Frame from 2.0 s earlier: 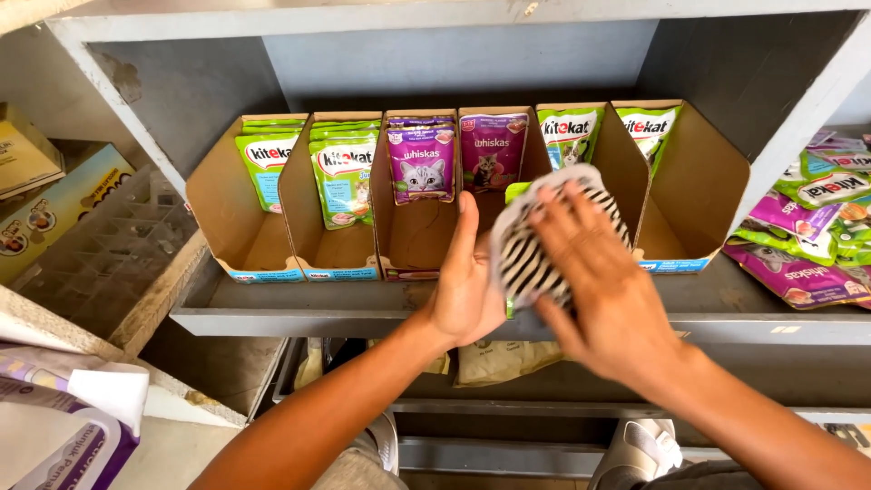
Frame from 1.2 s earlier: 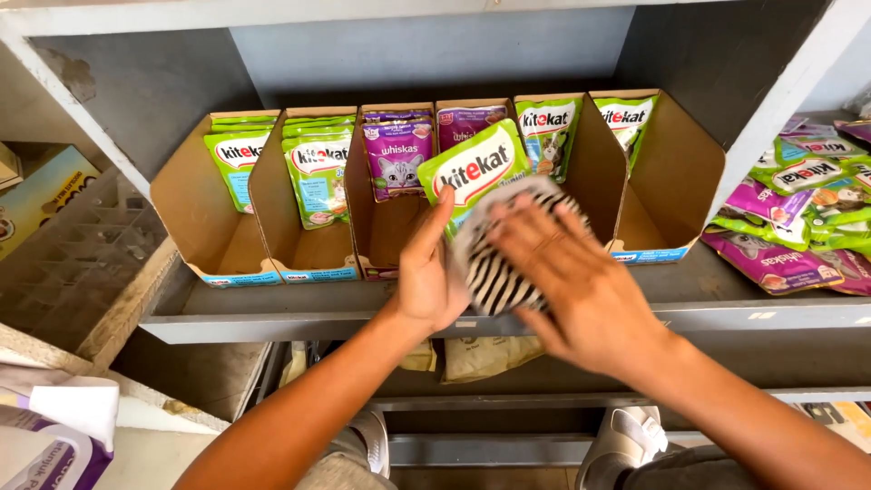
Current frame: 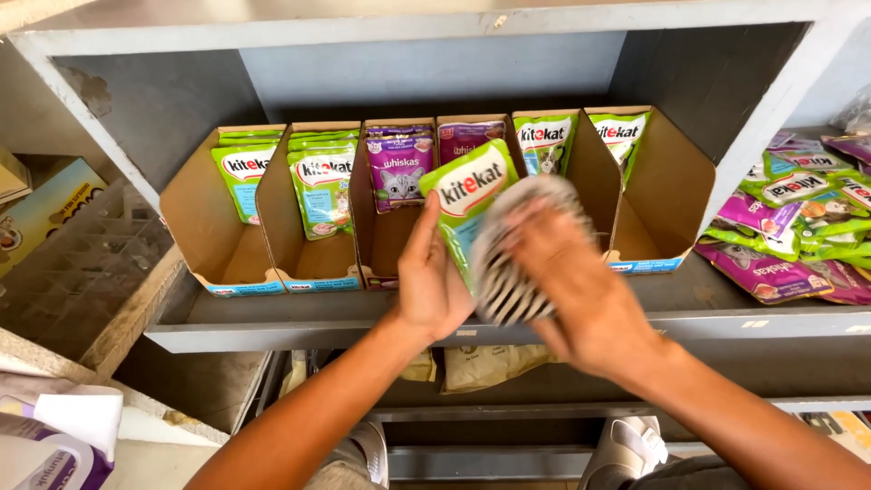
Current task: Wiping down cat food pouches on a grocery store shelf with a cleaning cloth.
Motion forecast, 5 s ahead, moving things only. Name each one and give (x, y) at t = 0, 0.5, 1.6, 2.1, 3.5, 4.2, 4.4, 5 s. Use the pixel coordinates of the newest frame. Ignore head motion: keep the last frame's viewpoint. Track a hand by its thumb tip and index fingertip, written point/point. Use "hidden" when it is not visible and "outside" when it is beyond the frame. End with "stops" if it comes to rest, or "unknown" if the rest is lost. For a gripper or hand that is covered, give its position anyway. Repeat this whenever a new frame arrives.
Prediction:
black-and-white striped cloth: (528, 253) (525, 251) (642, 198) (515, 260) (530, 251) (522, 257) (522, 262) (529, 269)
green Kitekat Junior pouch: (476, 207) (493, 224) (497, 231) (510, 203) (493, 220) (489, 203) (473, 204) (456, 203)
left hand: (430, 204)/(487, 183) (455, 219)/(543, 204) (473, 216)/(506, 217) (433, 216)/(522, 200) (456, 215)/(514, 171) (455, 212)/(512, 208) (443, 198)/(517, 179) (411, 194)/(492, 167)
right hand: (524, 313)/(507, 242) (523, 294)/(513, 214) (630, 214)/(668, 173) (498, 316)/(498, 234) (515, 298)/(518, 212) (511, 323)/(498, 244) (516, 320)/(500, 242) (519, 326)/(507, 250)

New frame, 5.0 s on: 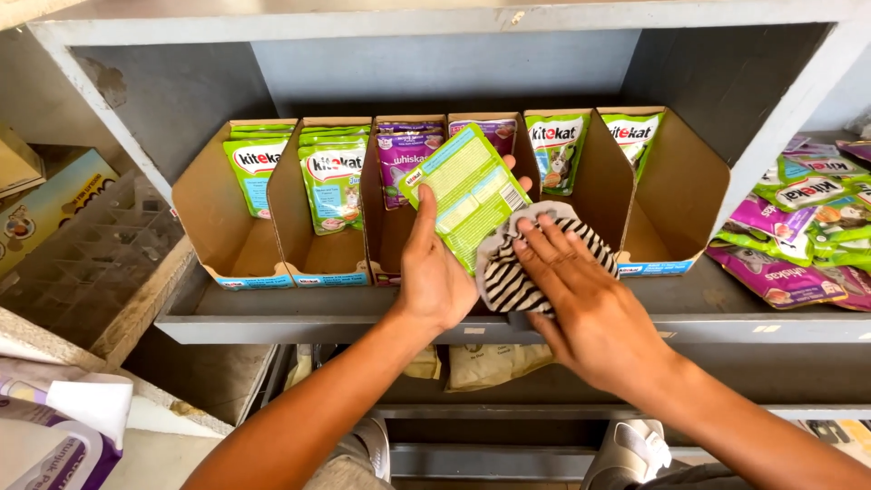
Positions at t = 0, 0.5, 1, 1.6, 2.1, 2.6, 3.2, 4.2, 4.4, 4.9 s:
black-and-white striped cloth: (539, 264) (523, 286) (530, 283) (538, 275) (533, 276) (511, 286) (522, 267) (522, 275) (529, 261) (628, 242)
green Kitekat Junior pouch: (467, 196) (473, 192) (476, 195) (479, 193) (481, 196) (523, 207) (546, 203) (476, 201) (495, 220) (558, 222)
left hand: (421, 186)/(503, 160) (423, 186)/(497, 158) (429, 189)/(508, 163) (434, 185)/(514, 164) (437, 184)/(510, 161) (436, 203)/(527, 212) (455, 217)/(542, 200) (405, 191)/(486, 168) (424, 207)/(512, 182) (519, 227)/(505, 157)
right hand: (527, 321)/(517, 244) (526, 332)/(509, 257) (517, 339)/(508, 265) (521, 337)/(513, 258) (538, 331)/(509, 261) (530, 321)/(493, 264) (518, 319)/(504, 237) (530, 329)/(495, 260) (533, 302)/(515, 228) (588, 237)/(584, 241)

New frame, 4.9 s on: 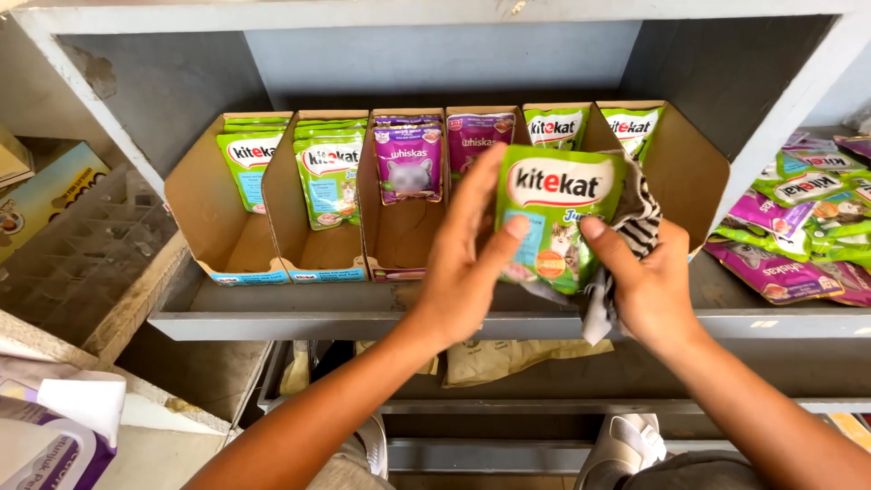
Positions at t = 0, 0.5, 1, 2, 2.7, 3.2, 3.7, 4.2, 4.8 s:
black-and-white striped cloth: (629, 238) (616, 230) (511, 302) (624, 216) (436, 246) (367, 256) (361, 252) (357, 247) (348, 250)
green Kitekat Junior pouch: (558, 218) (521, 235) (482, 199) (513, 226) (354, 205) (213, 111) (262, 168) (266, 166) (254, 157)
left hand: (519, 223)/(505, 151) (494, 212)/(546, 223) (417, 173)/(519, 162) (468, 202)/(524, 206) (267, 215)/(284, 165) (128, 112)/(141, 76) (198, 139)/(219, 134) (214, 136)/(224, 119) (257, 223)/(262, 200)
right hand: (588, 233)/(584, 237) (601, 249)/(614, 178) (524, 345)/(483, 280) (601, 200)/(604, 225) (408, 237)/(405, 219) (365, 281)/(352, 196) (358, 281)/(344, 208) (354, 279)/(341, 207) (354, 285)/(331, 209)

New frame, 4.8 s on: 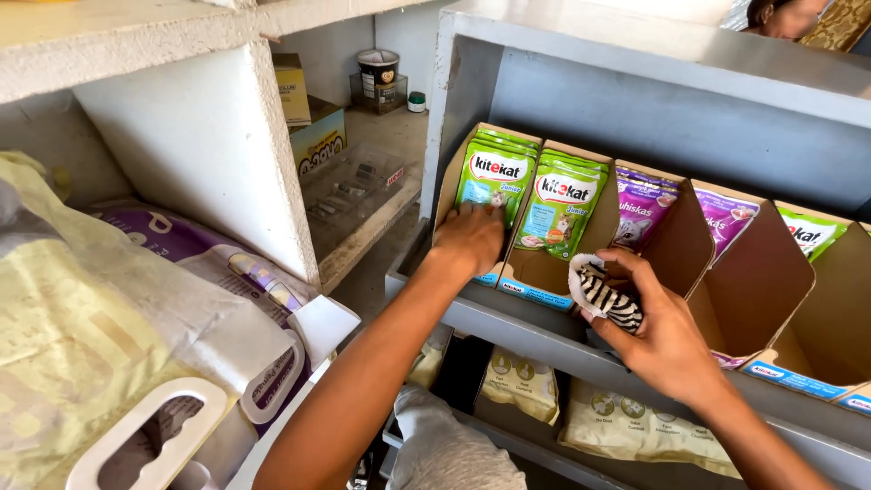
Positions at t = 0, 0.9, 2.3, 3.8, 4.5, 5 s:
black-and-white striped cloth: (606, 294) outside hidden outside outside (812, 332)
green Kitekat pouch: hidden hidden hidden outside (841, 295) (847, 273)
left hand: (482, 238)/(488, 220) (749, 322)/(765, 314) outside outside (820, 276)/(858, 279) (733, 254)/(831, 285)
right hand: (597, 326)/(603, 255) outside outside outside outside (761, 382)/(794, 298)

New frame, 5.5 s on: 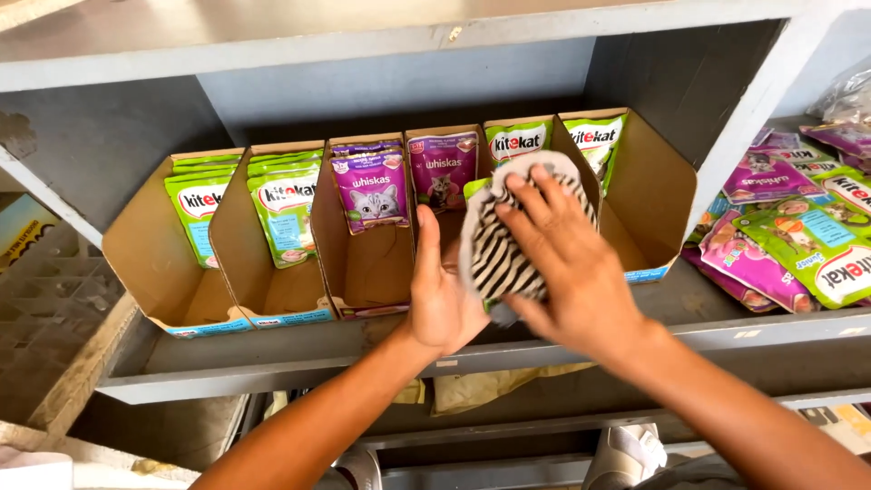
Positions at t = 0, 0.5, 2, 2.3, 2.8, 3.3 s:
black-and-white striped cloth: (520, 234) (489, 267) (490, 284) (498, 283) (516, 252) (524, 248)
green Kitekat pouch: (482, 197) (498, 194) (492, 212) (497, 214) (476, 216) (479, 250)
left hand: (421, 219)/(512, 198) (404, 233)/(493, 209) (404, 236)/(489, 219) (407, 237)/(500, 220) (427, 241)/(506, 214) (423, 239)/(513, 218)
right hand: (490, 305)/(495, 216) (481, 325)/(461, 245) (485, 340)/(475, 252) (494, 336)/(481, 252) (495, 320)/(485, 233) (504, 307)/(494, 225)

